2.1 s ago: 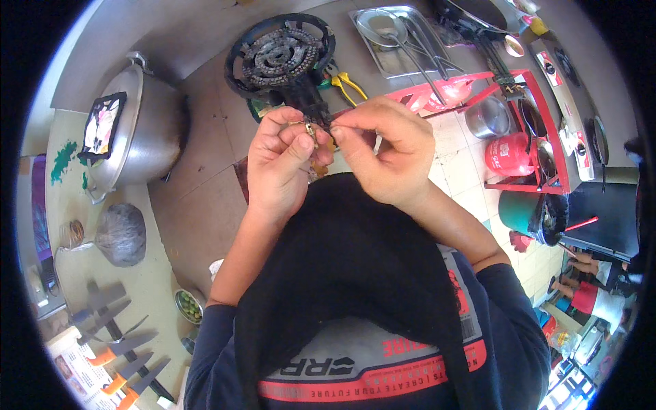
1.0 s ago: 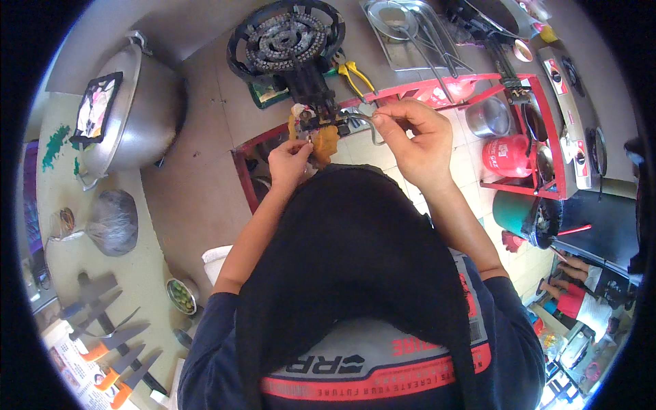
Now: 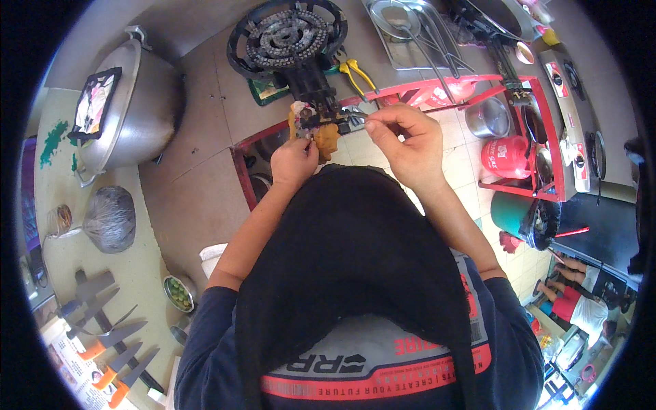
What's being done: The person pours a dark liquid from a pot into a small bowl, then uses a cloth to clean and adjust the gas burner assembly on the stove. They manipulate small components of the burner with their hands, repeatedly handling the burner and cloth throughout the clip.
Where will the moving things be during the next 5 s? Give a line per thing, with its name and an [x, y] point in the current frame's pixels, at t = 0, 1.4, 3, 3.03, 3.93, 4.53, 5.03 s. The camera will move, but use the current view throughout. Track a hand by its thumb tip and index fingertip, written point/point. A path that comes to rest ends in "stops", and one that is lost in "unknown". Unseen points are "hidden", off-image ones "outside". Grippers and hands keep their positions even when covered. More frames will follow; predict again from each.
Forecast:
small brass valve piece: [310, 141] hidden [262, 131] [265, 131] [305, 133] [302, 132] [309, 128]
thin cleaning wire: hidden hidden [336, 107] [338, 108] [345, 138] [337, 139] hidden
left hand: [315, 145]/[307, 143] [312, 144]/[312, 152] [254, 141]/[255, 143] [258, 142]/[259, 144] [299, 148]/[297, 143] [299, 146]/[294, 143] [300, 141]/[297, 134]
right hand: [369, 124]/[371, 121] [374, 126]/[376, 122] [352, 116]/[354, 112] [354, 116]/[357, 111] [332, 137]/[339, 133] [325, 140]/[327, 136] [326, 129]/[329, 123]

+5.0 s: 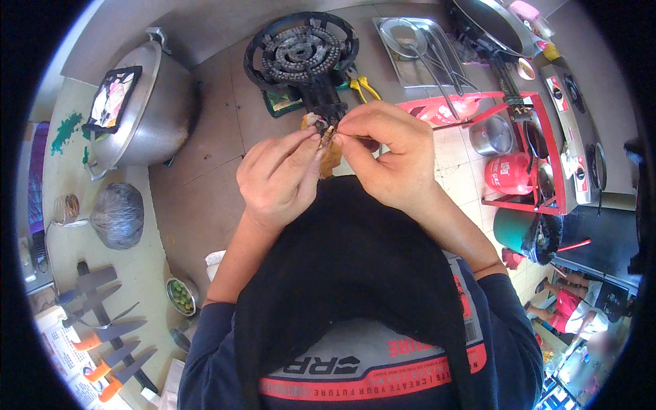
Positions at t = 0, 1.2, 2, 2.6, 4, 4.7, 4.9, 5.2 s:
small brass valve piece: [327, 135] [326, 135] [247, 166] [224, 176] stops
left hand: [317, 148]/[316, 140] [327, 144]/[314, 122] [225, 181]/[219, 181] [301, 149]/[299, 152] [304, 150]/[291, 138] [324, 140]/[316, 130] [320, 139]/[315, 129] [325, 145]/[319, 129]
right hand: [343, 136]/[345, 131] [333, 137]/[336, 134] [390, 120]/[390, 119] [366, 137]/[369, 133] [374, 148]/[374, 141] [417, 163]/[416, 151] [424, 163]/[423, 153] [424, 165]/[422, 154]

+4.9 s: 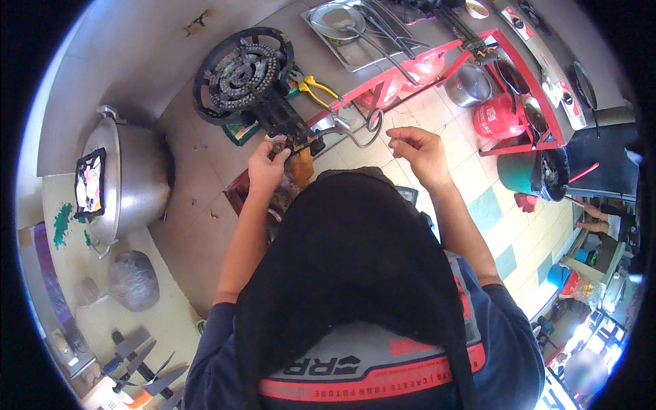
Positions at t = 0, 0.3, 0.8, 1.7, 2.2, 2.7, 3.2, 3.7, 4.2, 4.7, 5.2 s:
thin cleaning wire: [393, 123] [394, 128] [420, 158] hidden hidden [473, 137] [464, 135] hidden hidden hidden hidden
black cast-iron gas burner: [244, 77] [244, 77] [249, 76] [285, 62] [285, 55] [266, 58] [244, 73] [242, 77] stops
left hand: [287, 152]/[279, 144] [294, 156]/[284, 143] [303, 145]/[295, 133] [359, 160]/[350, 143] [366, 154]/[355, 141] [332, 147]/[319, 139] [283, 153]/[279, 149] [284, 155]/[269, 153] [255, 226]/[231, 232] [283, 216]/[279, 213] [289, 248]/[288, 248]
right hand: [392, 143]/[388, 134] [392, 146]/[387, 135] [431, 129]/[420, 123] [460, 125]/[460, 122] [448, 133]/[464, 121] [483, 113]/[484, 106] [470, 117]/[471, 111] [459, 117]/[458, 110] [402, 119]/[399, 113] [350, 161]/[347, 157] [299, 239]/[285, 231]

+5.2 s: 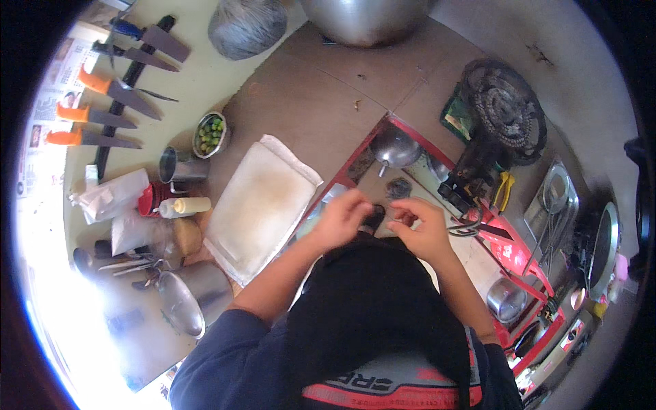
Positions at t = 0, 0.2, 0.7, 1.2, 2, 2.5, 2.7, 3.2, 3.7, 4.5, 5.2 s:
yellow patterned cloth potholder: [399, 189] [399, 189] [399, 189] [399, 189] [378, 210] [352, 204] [326, 158] [329, 145] [325, 140] [337, 142] [317, 146]
left hand: [366, 209]/[364, 206] [307, 191]/[304, 192] [304, 198]/[303, 198] [298, 199]/[295, 198] [300, 198]/[298, 200] [306, 192]/[302, 191] [308, 191]/[304, 188] [308, 185]/[307, 185] [319, 143]/[318, 142] [330, 162]/[315, 126] [259, 161]/[269, 158]
right hand: [389, 224]/[394, 208] [390, 219]/[394, 206] [380, 226]/[388, 216] [381, 216]/[391, 207] [371, 219]/[372, 218] [369, 216]/[360, 214] [357, 165]/[347, 163] [334, 154]/[333, 144] [332, 146]/[334, 144] [367, 149]/[373, 148] [231, 132]/[232, 123]

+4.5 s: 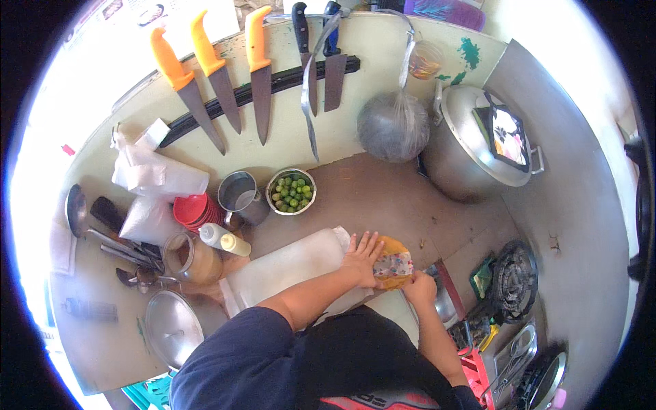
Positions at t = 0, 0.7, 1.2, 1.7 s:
orange-handled kitchen knife: [217, 74] [217, 74] [225, 70] [463, 128]
left hand: [383, 279]/[384, 243] [333, 252]/[341, 253] [289, 271]/[297, 271] [326, 258]/[332, 261]
right hand: [410, 280]/[414, 280] [364, 238]/[365, 229] [177, 36]/[187, 18] [560, 132]/[559, 110]

